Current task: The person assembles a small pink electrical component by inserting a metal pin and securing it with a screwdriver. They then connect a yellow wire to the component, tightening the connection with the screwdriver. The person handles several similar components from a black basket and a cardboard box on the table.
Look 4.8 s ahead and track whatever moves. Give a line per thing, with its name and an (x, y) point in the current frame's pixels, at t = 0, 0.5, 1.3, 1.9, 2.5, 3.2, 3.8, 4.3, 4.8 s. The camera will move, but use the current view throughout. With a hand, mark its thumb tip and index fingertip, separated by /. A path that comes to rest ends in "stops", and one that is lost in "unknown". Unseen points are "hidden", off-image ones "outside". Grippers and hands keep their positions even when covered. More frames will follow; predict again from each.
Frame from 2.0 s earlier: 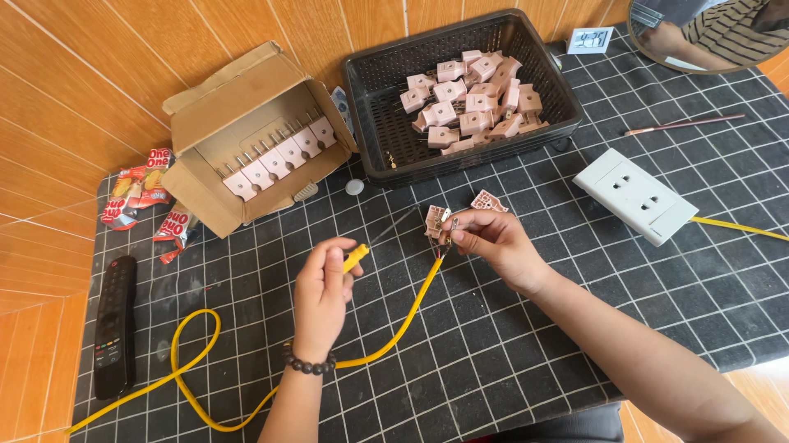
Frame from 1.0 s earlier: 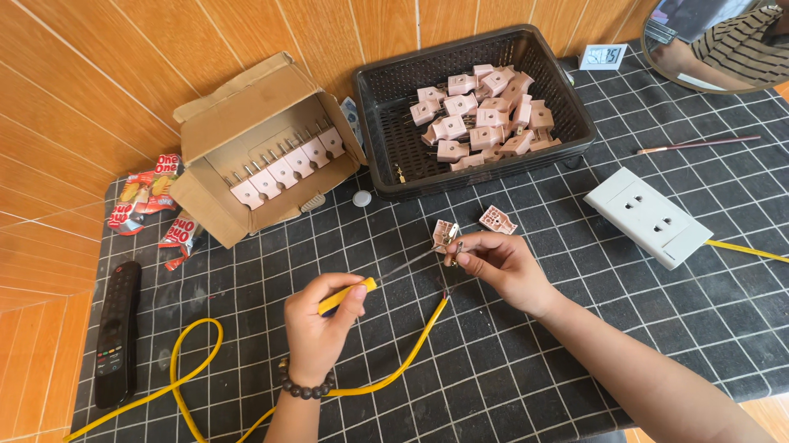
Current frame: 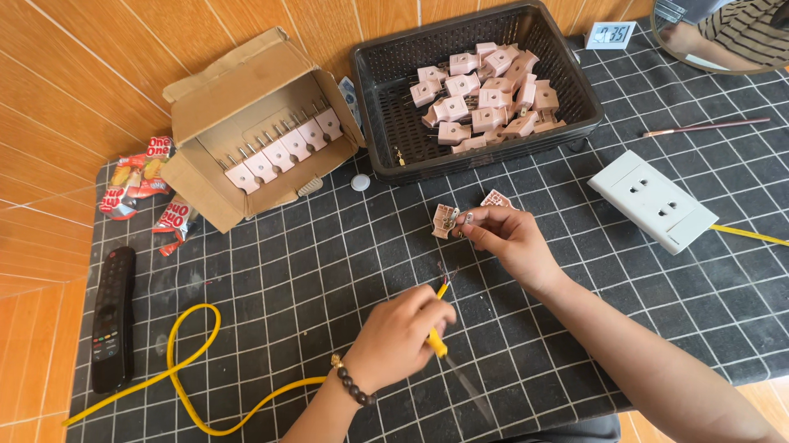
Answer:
yellow-handled screwdriver: (440, 349) (433, 331) (406, 313) (404, 311) (398, 311) (398, 306) (391, 279) (386, 275) (383, 271)
metal plug pin: (461, 221) (460, 229) (453, 254) (454, 256) (459, 262) (459, 259) (463, 238) (461, 243) (457, 244)
left hand: (436, 332)/(442, 324) (434, 314)/(421, 315) (440, 308)/(430, 317) (439, 309)/(430, 318) (435, 308)/(427, 316) (428, 302)/(416, 295) (393, 289)/(387, 277) (388, 281)/(385, 274) (379, 274)/(380, 275)
right hand: (464, 228)/(457, 224) (465, 232)/(456, 227) (462, 256)/(449, 247) (461, 261)/(453, 252) (464, 262)/(454, 257) (462, 260)/(452, 256) (467, 241)/(459, 232) (466, 244)/(457, 236) (461, 249)/(452, 241)

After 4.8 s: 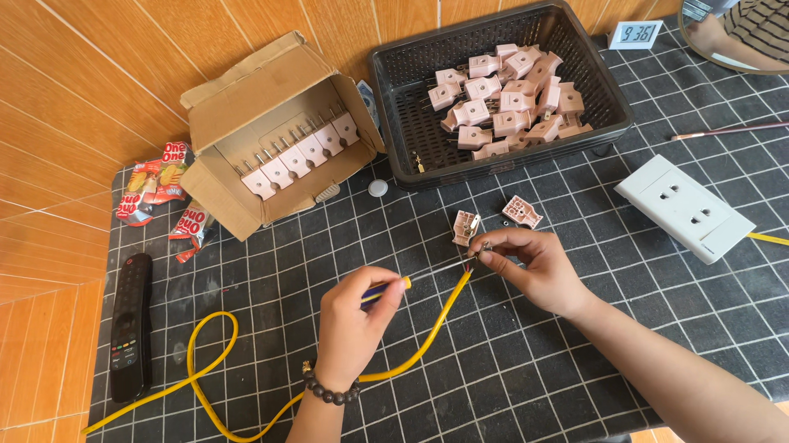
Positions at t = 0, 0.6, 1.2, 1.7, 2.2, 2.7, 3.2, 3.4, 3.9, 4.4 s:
yellow-handled screwdriver: (403, 283) (406, 286) (407, 288) (408, 286) (405, 285) (430, 317) (431, 317) (444, 330) (445, 325) (444, 320)
metal plug pin: (477, 253) (475, 252) (478, 251) (477, 252) (477, 256) (484, 248) (476, 243) (492, 265) (490, 272) (490, 272)
metal plug pin: (472, 226) (472, 226) (472, 226) (472, 226) (472, 226) (472, 226) hidden hidden hidden (512, 214)
left hand: (399, 286)/(400, 286) (392, 285)/(396, 269) (402, 290)/(407, 269) (403, 294)/(416, 281) (400, 292)/(407, 277) (447, 322)/(436, 312) (442, 318)/(434, 311) (452, 330)/(443, 324) (455, 330)/(442, 321) (454, 323)/(449, 318)
right hand: (482, 259)/(473, 250) (481, 257)/(472, 246) (483, 255)/(475, 247) (482, 258)/(475, 246) (482, 261)/(476, 250) (490, 247)/(485, 240) (485, 241)/(472, 223) (483, 234)/(471, 213) (487, 227)/(487, 223) (519, 202)/(520, 207)

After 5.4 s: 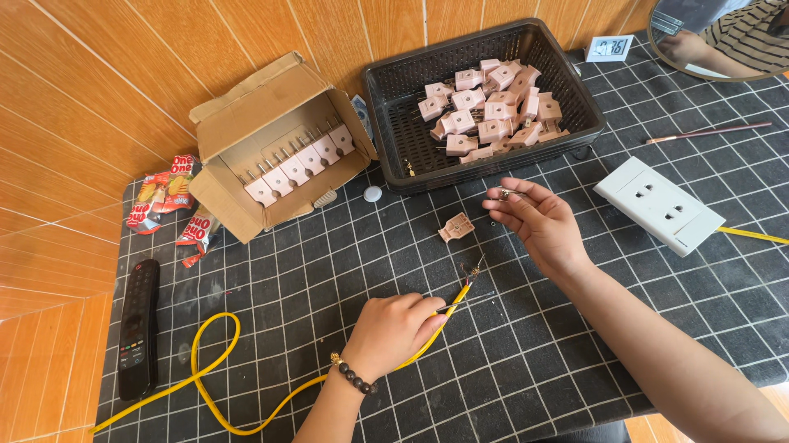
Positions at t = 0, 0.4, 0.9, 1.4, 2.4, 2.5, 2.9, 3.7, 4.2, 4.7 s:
yellow-handled screwdriver: (433, 313) (431, 312) (423, 290) (420, 289) (416, 286) (416, 285) (418, 299) (430, 319) (418, 314) (412, 293)
metal plug pin: (507, 193) (521, 185) (493, 207) (479, 227) (464, 255) (459, 261) (455, 293) (457, 313) (461, 281) (465, 251)
left hand: (440, 316)/(438, 310) (438, 316)/(436, 310) (425, 293)/(431, 276) (422, 291)/(427, 275) (417, 289)/(424, 270) (416, 287)/(424, 269) (438, 300)/(434, 283) (435, 313)/(443, 309) (430, 315)/(434, 288) (417, 297)/(411, 280)
right hand: (510, 197)/(501, 184) (518, 191)/(517, 192) (501, 209)/(494, 208) (486, 227)/(468, 222) (471, 252)/(463, 251) (466, 265)/(456, 259) (452, 283)/(433, 273) (448, 309)/(452, 331) (456, 312)/(454, 320) (471, 250)/(454, 250)

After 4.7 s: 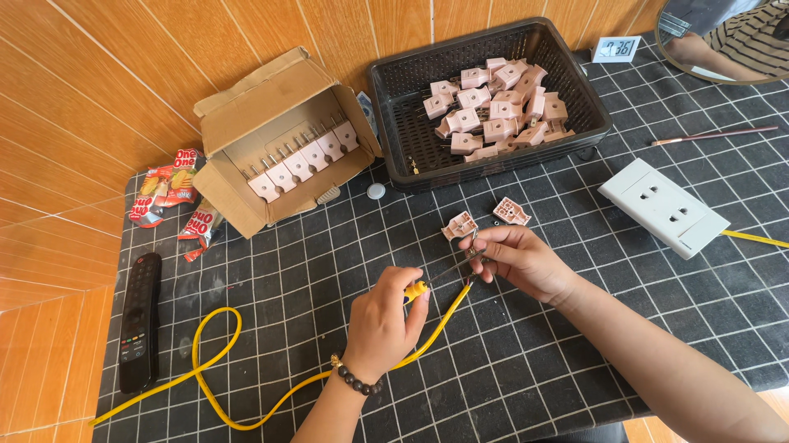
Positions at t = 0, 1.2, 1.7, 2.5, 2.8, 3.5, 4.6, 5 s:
yellow-handled screwdriver: (419, 288) (424, 283) (423, 282) (421, 279) (416, 276) stops
metal plug pin: (472, 247) (477, 241) (479, 240) stops
left hand: (424, 292)/(418, 275) (425, 292)/(426, 272) (425, 289)/(424, 269) (423, 285)/(418, 274) (416, 282)/(413, 272) (410, 278)/(410, 273) (404, 274)/(410, 265) (404, 275)/(413, 260)
right hand: (478, 246)/(461, 246) (483, 242)/(470, 234) (486, 241)/(474, 231) stops

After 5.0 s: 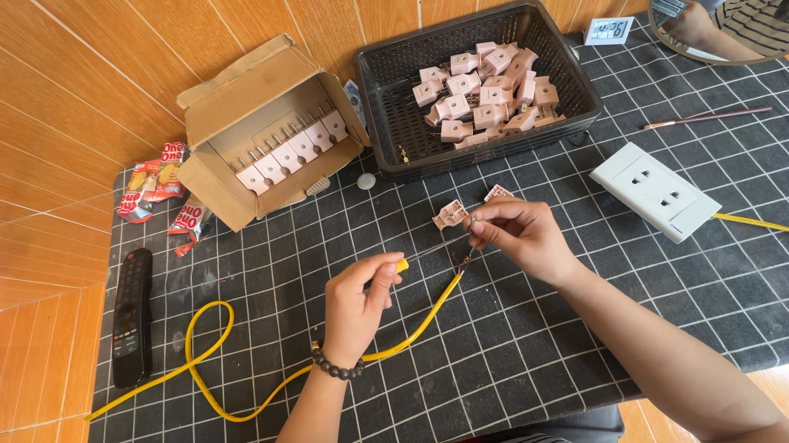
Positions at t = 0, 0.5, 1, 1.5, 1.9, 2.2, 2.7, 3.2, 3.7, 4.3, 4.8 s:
yellow-handled screwdriver: (401, 265) (397, 263) (398, 265) (384, 259) (389, 266) stops
metal plug pin: (467, 260) (467, 260) (467, 260) (467, 260) (467, 260) (481, 266) (486, 272) (486, 271) (491, 289) (479, 282) (484, 288)
metal plug pin: (470, 229) (467, 229) (468, 224) (476, 215) (477, 212) (480, 206) (488, 200) (490, 199) (470, 237) (471, 268) (470, 282)
left hand: (391, 268)/(400, 253) (388, 267)/(392, 250) (397, 266)/(400, 249) (382, 261)/(375, 243) (447, 305)/(446, 284) (446, 311)/(460, 290) (451, 310)/(461, 287) (446, 311)/(461, 282) (468, 309)/(475, 304) (461, 301)/(467, 303) (465, 307)/(471, 307)
right hand: (475, 227)/(468, 223) (471, 230)/(463, 223) (473, 226)/(465, 219) (478, 215)/(475, 209) (481, 215)/(477, 210) (484, 209)/(482, 206) (490, 204)/(487, 199) (490, 205)/(485, 202) (474, 240)/(464, 235) (475, 264)/(464, 262) (472, 276)/(461, 276)

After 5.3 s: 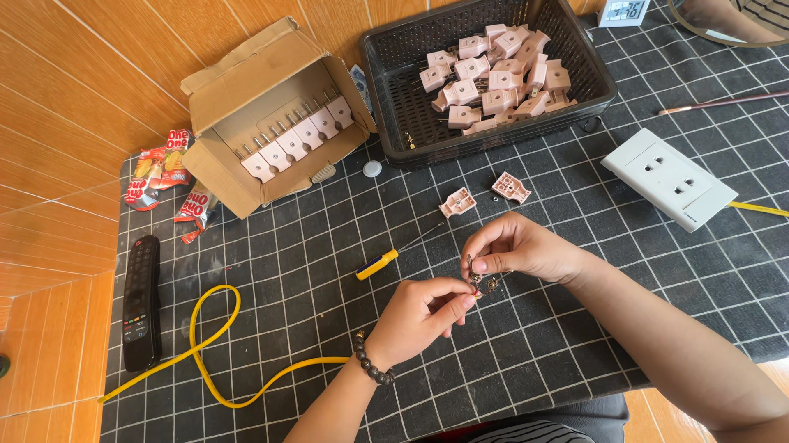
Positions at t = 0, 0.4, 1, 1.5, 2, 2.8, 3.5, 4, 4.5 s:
yellow-handled screwdriver: (392, 255) (392, 255) (393, 256) (393, 256) (397, 264) (409, 275) (405, 266) stops
yellow cable: (276, 375) (278, 376) (280, 377) (279, 379) (280, 375) (289, 365) (287, 366) (286, 371) (280, 372)
metal plug pin: (494, 283) (484, 274) (480, 264) (488, 251) (487, 247) (499, 236) stops
metal plug pin: (472, 273) (463, 267) (464, 250) (469, 239) (474, 233) (485, 221) (482, 226) stops
left hand: (471, 301)/(478, 302) (464, 291)/(470, 295) (427, 268)/(433, 261) (384, 267)/(394, 245) (386, 252)/(390, 236) (398, 283)/(400, 268) (407, 275)/(400, 261) (403, 276)/(398, 265) (400, 274)/(395, 268)
right hand: (472, 268)/(465, 271) (464, 258)/(455, 257) (462, 244)/(454, 239) (468, 234)/(462, 229) (473, 228)/(468, 223) (489, 216)/(481, 211) (485, 221)/(479, 219) stops

